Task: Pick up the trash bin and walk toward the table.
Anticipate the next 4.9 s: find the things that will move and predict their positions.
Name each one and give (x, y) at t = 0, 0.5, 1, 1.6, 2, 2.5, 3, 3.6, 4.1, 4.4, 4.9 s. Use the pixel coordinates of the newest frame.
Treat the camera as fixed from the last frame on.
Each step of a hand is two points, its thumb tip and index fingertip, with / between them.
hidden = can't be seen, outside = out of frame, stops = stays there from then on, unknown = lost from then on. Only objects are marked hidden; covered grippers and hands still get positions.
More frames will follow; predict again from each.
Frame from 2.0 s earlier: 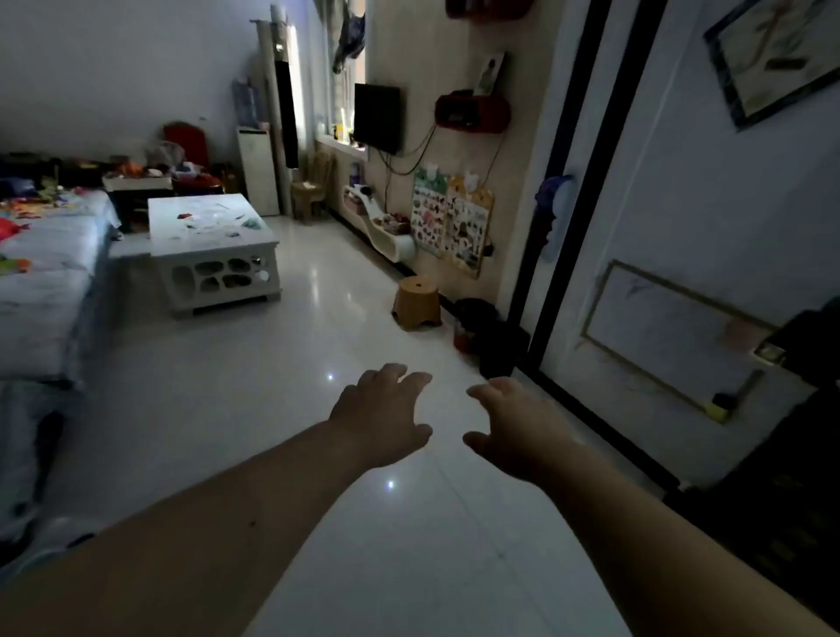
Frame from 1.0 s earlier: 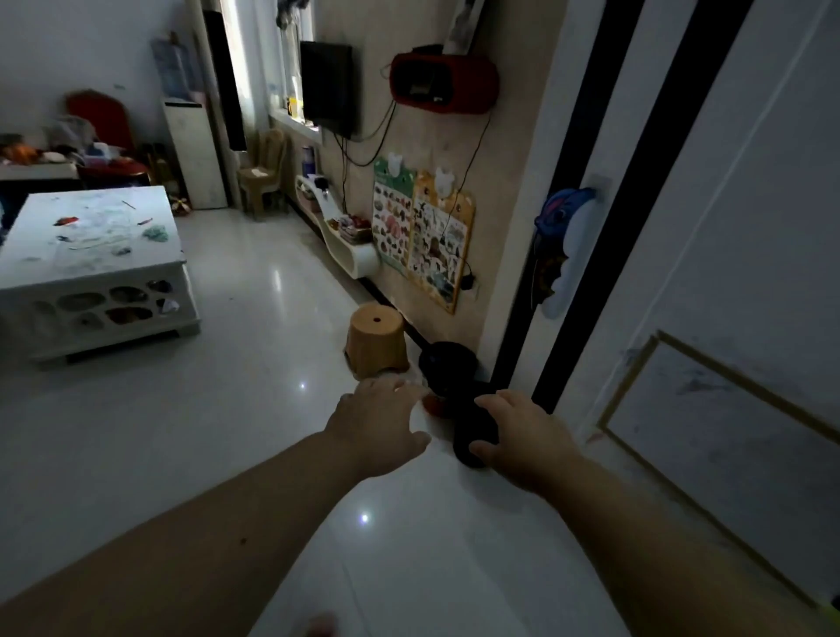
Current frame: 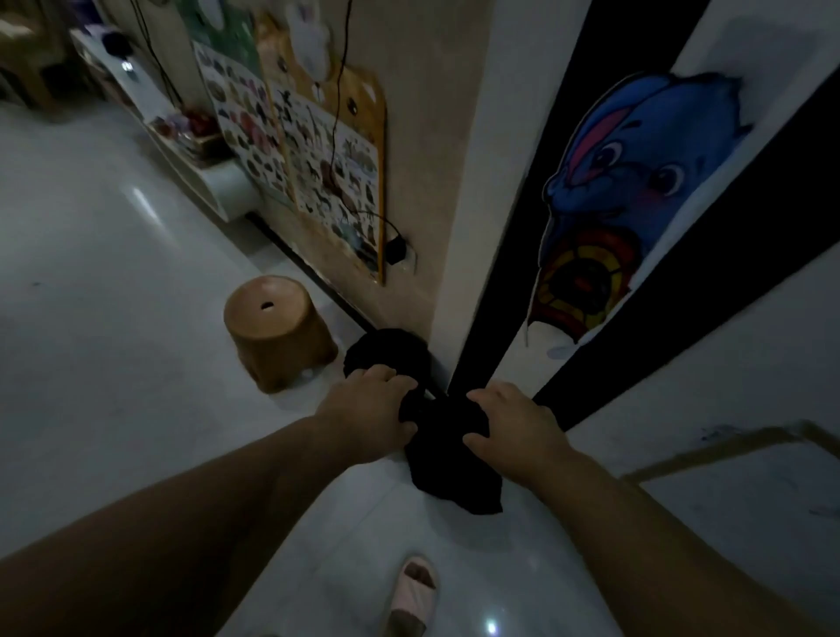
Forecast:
trash bin with black liner: (450, 449) (450, 449) (461, 456) (457, 440) (354, 339) outside outside outside outside outside outside
left hand: (417, 423)/(414, 376) (426, 434)/(420, 425) (416, 446)/(406, 441) (403, 417)/(404, 416) (275, 301)/(270, 325) outside outside outside outside outside outside
right hand: (460, 430)/(468, 385) (467, 450)/(480, 429) (483, 504)/(504, 498) (494, 436)/(510, 423) (392, 344)/(420, 298) outside outside outside outside outside outside

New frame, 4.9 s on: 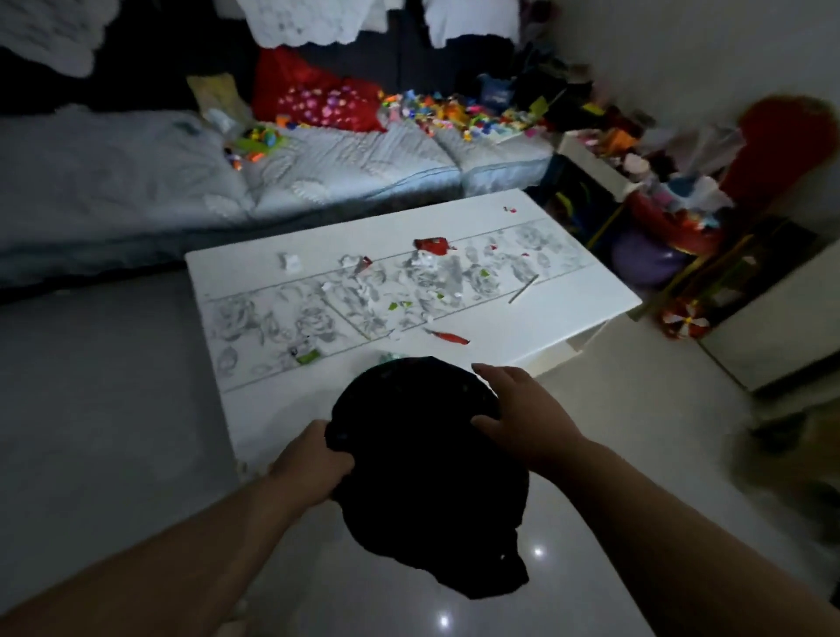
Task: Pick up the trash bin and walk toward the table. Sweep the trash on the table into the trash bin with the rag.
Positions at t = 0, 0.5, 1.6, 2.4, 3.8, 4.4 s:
trash bin with black liner: (428, 466) (344, 448) (390, 429) (411, 470) (393, 470) (396, 480)
green and white striped rag: (391, 356) (391, 356) (391, 356) (377, 383) (412, 371) (392, 369)
left hand: (347, 457)/(340, 448) (279, 481)/(273, 478) (392, 472)/(354, 500) (415, 523)/(388, 538) (402, 511)/(371, 538) (401, 531)/(372, 546)
right hand: (471, 417)/(472, 359) (421, 376)/(412, 334) (421, 354)/(390, 343) (390, 362)/(388, 366) (397, 351)/(388, 338) (407, 376)/(395, 368)

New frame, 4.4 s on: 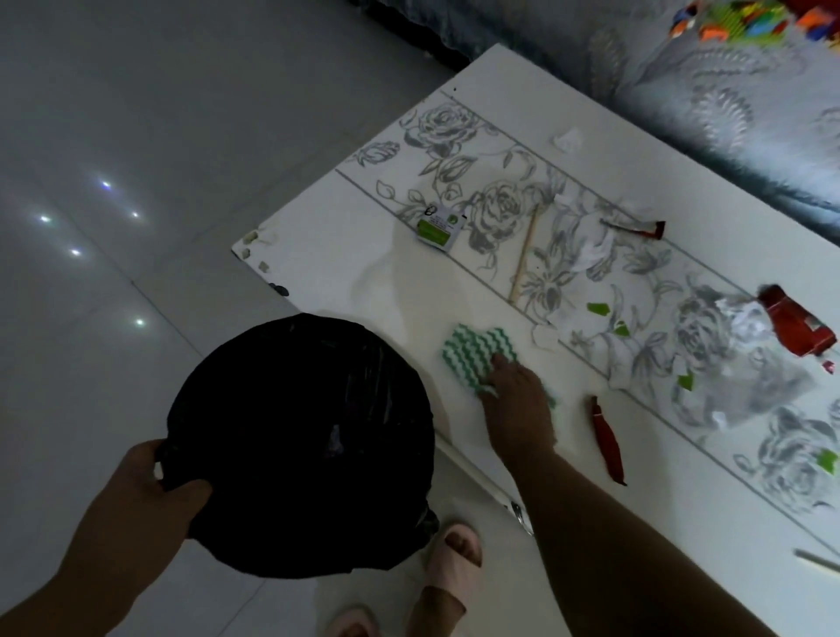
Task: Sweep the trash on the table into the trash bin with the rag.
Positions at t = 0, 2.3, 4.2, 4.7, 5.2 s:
trash bin with black liner: (301, 444) outside outside outside outside
green and white striped rag: (480, 359) outside outside (834, 567) (768, 504)
wooden chopstick: (819, 562) (819, 562) (749, 542) (702, 560) (697, 556)
left hand: (198, 484)/(180, 446) outside outside outside outside
right hand: (481, 388)/(487, 363) outside outside/(838, 519) outside/(828, 551) (782, 540)/(740, 494)

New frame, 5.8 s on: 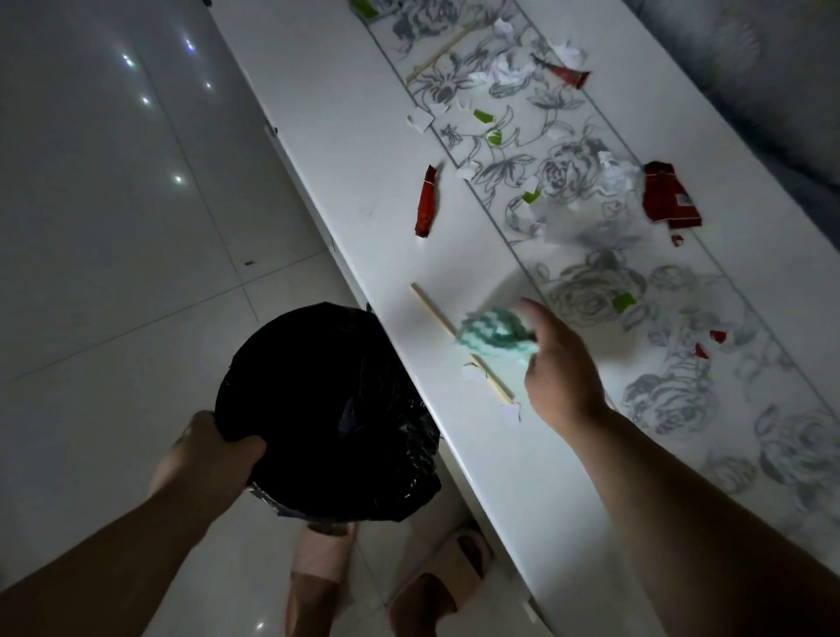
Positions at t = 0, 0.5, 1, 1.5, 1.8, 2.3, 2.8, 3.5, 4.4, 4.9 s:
trash bin with black liner: (328, 412) (335, 406) (330, 398) (327, 388) (322, 380) (325, 382) (317, 387) (327, 389) (287, 321) (254, 257)
green and white striped rag: (499, 336) (521, 360) (454, 351) (515, 321) (494, 285) (410, 297) (392, 328) (642, 458) (517, 305) (498, 292)
wooden chopstick: (461, 343) (456, 339) (424, 318) (417, 322) (417, 322) (407, 337) (366, 395) (369, 395) (328, 327) (306, 265)
clear plastic wrapper: (597, 223) (597, 223) (597, 223) (597, 223) (597, 223) (597, 223) (597, 223) (597, 223) (597, 223) (575, 215)
left hand: (258, 444)/(238, 446) (269, 440)/(249, 444) (268, 414)/(243, 402) (263, 398)/(240, 389) (255, 389)/(238, 374) (258, 394)/(239, 379) (267, 403)/(251, 413) (269, 417)/(248, 430) (226, 347)/(210, 356) (199, 281)/(189, 298)
right hand: (545, 358)/(522, 302) (519, 387)/(518, 363) (448, 383)/(445, 353) (532, 329)/(529, 337) (500, 299)/(494, 290) (422, 321)/(409, 295) (410, 359)/(404, 330) (638, 484)/(657, 479) (497, 321)/(510, 322) (532, 250)/(549, 250)

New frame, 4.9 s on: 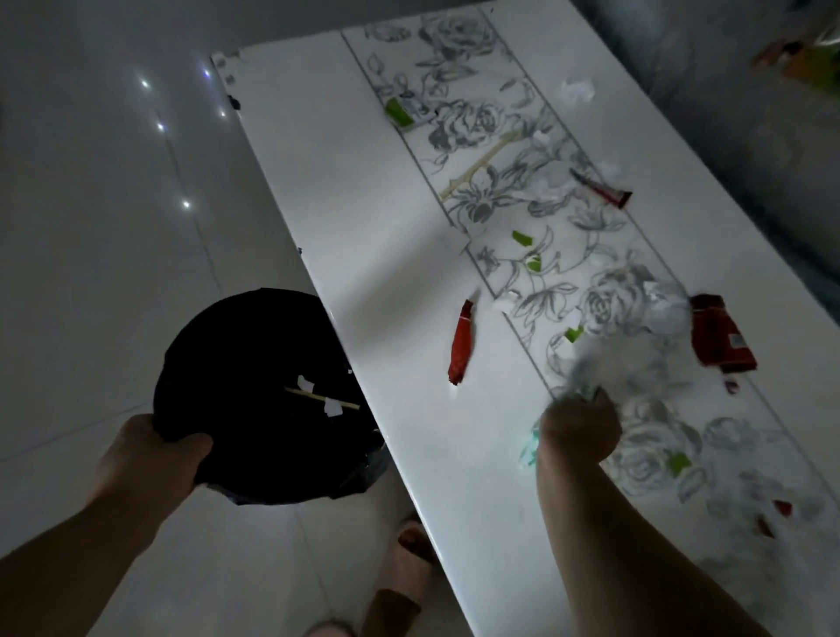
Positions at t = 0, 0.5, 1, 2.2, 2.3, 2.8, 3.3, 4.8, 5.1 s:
trash bin with black liner: (266, 398) (253, 363) (252, 357) (253, 353) (252, 353) (250, 350) (228, 345) (173, 195) (175, 213)
green and white striped rag: (535, 440) (487, 319) (592, 306) (518, 301) (521, 319) (441, 286) (305, 288) (507, 216) (463, 145)
wooden chopstick: (323, 398) (313, 369) (307, 362) (304, 359) (303, 358) (295, 356) hidden hidden hidden
wooden chopstick: (478, 165) (478, 165) (478, 165) (478, 165) (478, 165) (478, 165) (478, 165) (478, 165) (492, 123)
long narrow red wrapper: (461, 341) (461, 345) (449, 346) (449, 346) (449, 346) (419, 356) hidden (235, 213) (237, 231)
clear plastic wrapper: (623, 361) (547, 267) (398, 322) (398, 322) (398, 322) (395, 320) (264, 329) (196, 206) (197, 220)
small green scrap: (522, 238) (519, 233) (360, 288) (360, 288) (360, 288) (362, 288) (276, 279) (215, 174) (220, 193)
left hand: (202, 443)/(189, 451) (188, 406)/(171, 425) (191, 393)/(173, 402) (192, 390)/(178, 409) (195, 387)/(177, 402) (185, 382)/(169, 385) (178, 372)/(159, 368) (102, 218)/(93, 206) (82, 232)/(75, 226)
right hand: (577, 400)/(593, 395) (505, 316)/(494, 291) (591, 313)/(593, 318) (540, 328)/(539, 309) (529, 349)/(530, 338) (428, 311)/(435, 298) (309, 327)/(307, 296) (488, 224)/(495, 236) (443, 161)/(449, 170)

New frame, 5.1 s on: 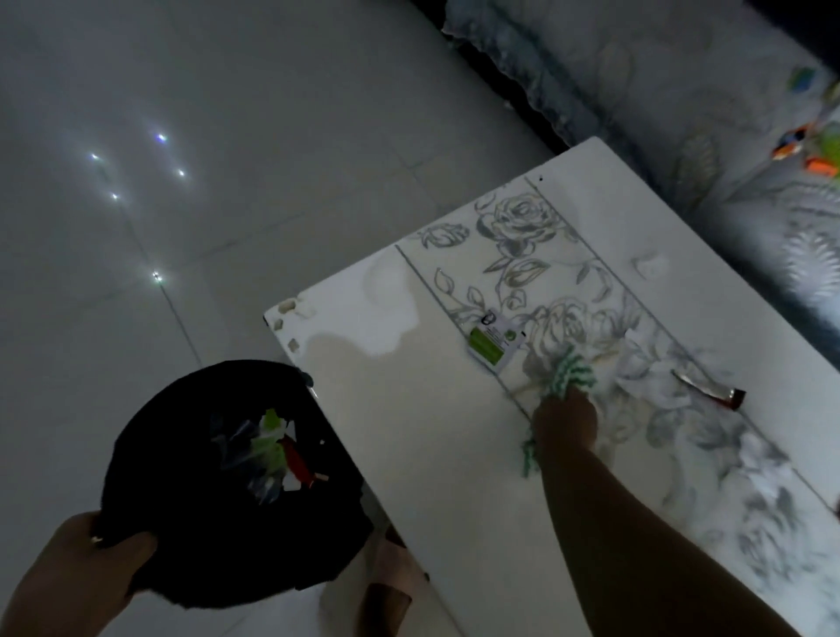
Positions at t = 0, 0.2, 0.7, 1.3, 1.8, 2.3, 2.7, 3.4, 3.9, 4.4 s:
trash bin with black liner: (234, 483) (223, 458) (190, 381) (192, 217) (332, 189) (362, 180) (375, 175) (377, 162) (391, 146) (485, 110)
green and white striped rag: (566, 378) (519, 339) (520, 347) (487, 359) (553, 333) (531, 315) (493, 296) (439, 201) (468, 298) (541, 224)
wooden chopstick: (597, 355) (572, 345) (508, 322) (508, 322) (494, 318) (465, 253) (464, 246) (409, 168) (423, 152) (514, 120)
long narrow red wrapper: (297, 462) (283, 441) (251, 384) (238, 239) (362, 215) (386, 214) (389, 211) (392, 196) (394, 186) (487, 149)
clear plastic wrapper: (249, 460) (235, 435) (214, 377) (212, 225) (343, 198) (376, 198) (385, 193) (395, 175) (401, 163) (484, 124)
green and white packet: (493, 341) (493, 341) (493, 341) (493, 341) (470, 337) (449, 325) (421, 301) (395, 200) (411, 186) (496, 146)
small green scrap: (270, 420) (257, 400) (232, 344) (232, 198) (371, 183) hidden hidden hidden hidden hidden
left hand: (139, 569)/(128, 559) (137, 522)/(127, 514) (118, 412)/(95, 414) (127, 223)/(104, 223) (287, 169)/(279, 160) (322, 146)/(306, 148) (342, 151)/(331, 134) (353, 140)/(348, 122) (361, 119)/(354, 102) (453, 83)/(449, 79)
right hand: (550, 404)/(550, 400) (511, 368)/(509, 360) (508, 368)/(509, 366) (468, 382)/(470, 377) (536, 339)/(539, 348) (518, 339)/(536, 324) (461, 303)/(488, 302) (406, 210)/(425, 210) (442, 291)/(443, 305) (511, 212)/(529, 228)

